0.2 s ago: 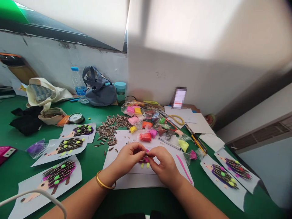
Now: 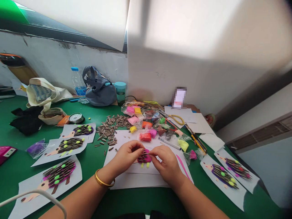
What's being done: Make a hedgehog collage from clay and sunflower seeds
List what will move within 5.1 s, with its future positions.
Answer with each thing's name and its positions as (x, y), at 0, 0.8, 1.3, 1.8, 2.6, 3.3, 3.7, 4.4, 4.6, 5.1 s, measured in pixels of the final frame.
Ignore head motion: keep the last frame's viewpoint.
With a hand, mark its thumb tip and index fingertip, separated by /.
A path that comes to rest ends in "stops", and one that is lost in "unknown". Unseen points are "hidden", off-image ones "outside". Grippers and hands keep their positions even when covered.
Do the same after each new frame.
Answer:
small bunch of sunflower seeds: hidden hidden hidden hidden (117, 137) (144, 149) (144, 149) (126, 143) hidden hidden
left hand: (144, 149)/(143, 151) (135, 147)/(137, 149) (135, 147)/(137, 149) (120, 141)/(117, 135) (117, 136)/(116, 138) (144, 146)/(145, 148) (144, 146)/(146, 149) (131, 139)/(133, 137) (132, 145)/(137, 143) (134, 150)/(140, 149)
right hand: (152, 155)/(150, 156) (150, 157)/(150, 159) (150, 158)/(149, 159) (158, 152)/(157, 154) (157, 152)/(154, 154) (151, 156)/(149, 153) (154, 155)/(152, 157) (156, 153)/(153, 154) stops

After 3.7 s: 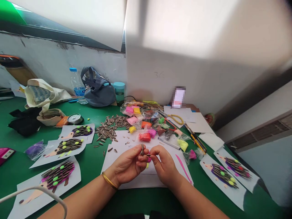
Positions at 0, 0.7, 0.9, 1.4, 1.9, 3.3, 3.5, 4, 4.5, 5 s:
small bunch of sunflower seeds: (142, 150) (125, 143) hidden hidden hidden hidden hidden (141, 153) (144, 152) (146, 153)
left hand: (143, 146)/(145, 149) (130, 139)/(131, 137) (131, 145)/(136, 144) (133, 151)/(140, 149) (133, 150)/(139, 149) (131, 146)/(137, 140) (138, 148)/(143, 140) (146, 157)/(150, 141) (146, 155)/(150, 147) (145, 154)/(149, 154)
right hand: (153, 155)/(151, 158) (155, 153)/(152, 154) (155, 152)/(152, 153) (156, 152)/(154, 154) (151, 150)/(148, 150) (153, 149)/(148, 147) (150, 151)/(145, 147) (147, 157)/(143, 156) (148, 154)/(147, 153) (150, 155)/(146, 153)

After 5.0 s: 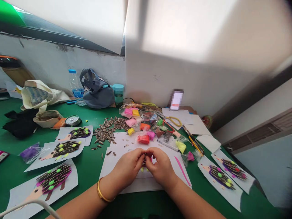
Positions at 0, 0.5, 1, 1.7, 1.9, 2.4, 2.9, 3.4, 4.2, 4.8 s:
left hand: (144, 157)/(148, 156) (144, 157)/(145, 160) (144, 154)/(144, 158) (146, 151)/(146, 154) (147, 152)/(144, 156) (147, 155)/(147, 154) (142, 153)/(144, 156) (137, 145)/(137, 147) stops
right hand: (149, 157)/(145, 155) (148, 158)/(145, 158) (148, 157)/(146, 154) (146, 154)/(148, 155) (146, 156)/(146, 155) (147, 155)/(146, 154) (151, 151)/(150, 151) (153, 156)/(147, 156) (150, 155)/(149, 151) (150, 154)/(146, 155)

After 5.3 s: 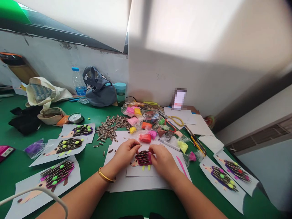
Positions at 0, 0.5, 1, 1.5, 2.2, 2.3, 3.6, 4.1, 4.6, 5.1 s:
small bunch of sunflower seeds: hidden hidden hidden hidden hidden hidden (146, 153) (141, 149) hidden hidden
left hand: (140, 146)/(140, 148) (147, 153)/(147, 155) (144, 149)/(143, 155) (138, 143)/(138, 149) (139, 144)/(139, 149) (139, 144)/(139, 149) (149, 154)/(147, 159) (141, 146)/(141, 151) stops
right hand: (153, 154)/(149, 153) (149, 153)/(148, 154) (153, 152)/(151, 153) (153, 155)/(152, 158) (151, 156)/(150, 158) (151, 156)/(150, 158) (150, 155)/(148, 153) (162, 145)/(163, 147) stops

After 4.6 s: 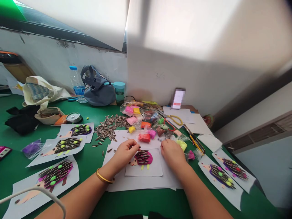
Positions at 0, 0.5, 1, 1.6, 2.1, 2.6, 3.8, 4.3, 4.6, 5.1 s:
striped sunflower seed: hidden hidden (157, 149) (154, 151) (154, 151) (149, 153) (149, 153) hidden hidden hidden
right hand: (163, 146)/(163, 147) (163, 145)/(162, 147) (160, 152)/(159, 153) (157, 151)/(152, 151) (157, 150)/(154, 151) (153, 153)/(149, 153) (153, 153)/(149, 154) (152, 154)/(147, 155) (155, 151)/(152, 148) (157, 145)/(156, 145)

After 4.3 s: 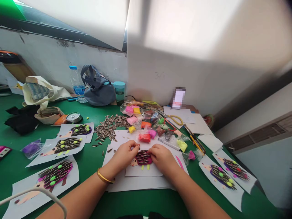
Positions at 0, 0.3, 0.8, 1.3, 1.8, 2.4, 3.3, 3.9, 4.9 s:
striped sunflower seed: hidden hidden hidden (157, 142) (157, 149) (151, 154) (150, 156) (149, 156) hidden
left hand: (139, 145)/(138, 150) (140, 145)/(138, 151) (139, 145)/(139, 150) (140, 145)/(138, 151) (139, 145)/(138, 150) (140, 145)/(139, 150) (140, 145)/(139, 150) (139, 146)/(139, 150) (147, 154)/(149, 159)
right hand: (152, 154)/(147, 155) (156, 151)/(152, 148) (158, 145)/(156, 145) (160, 144)/(156, 141) (161, 150)/(158, 151) (155, 156)/(151, 156) (154, 156)/(149, 156) (153, 156)/(149, 156) (149, 157)/(146, 155)

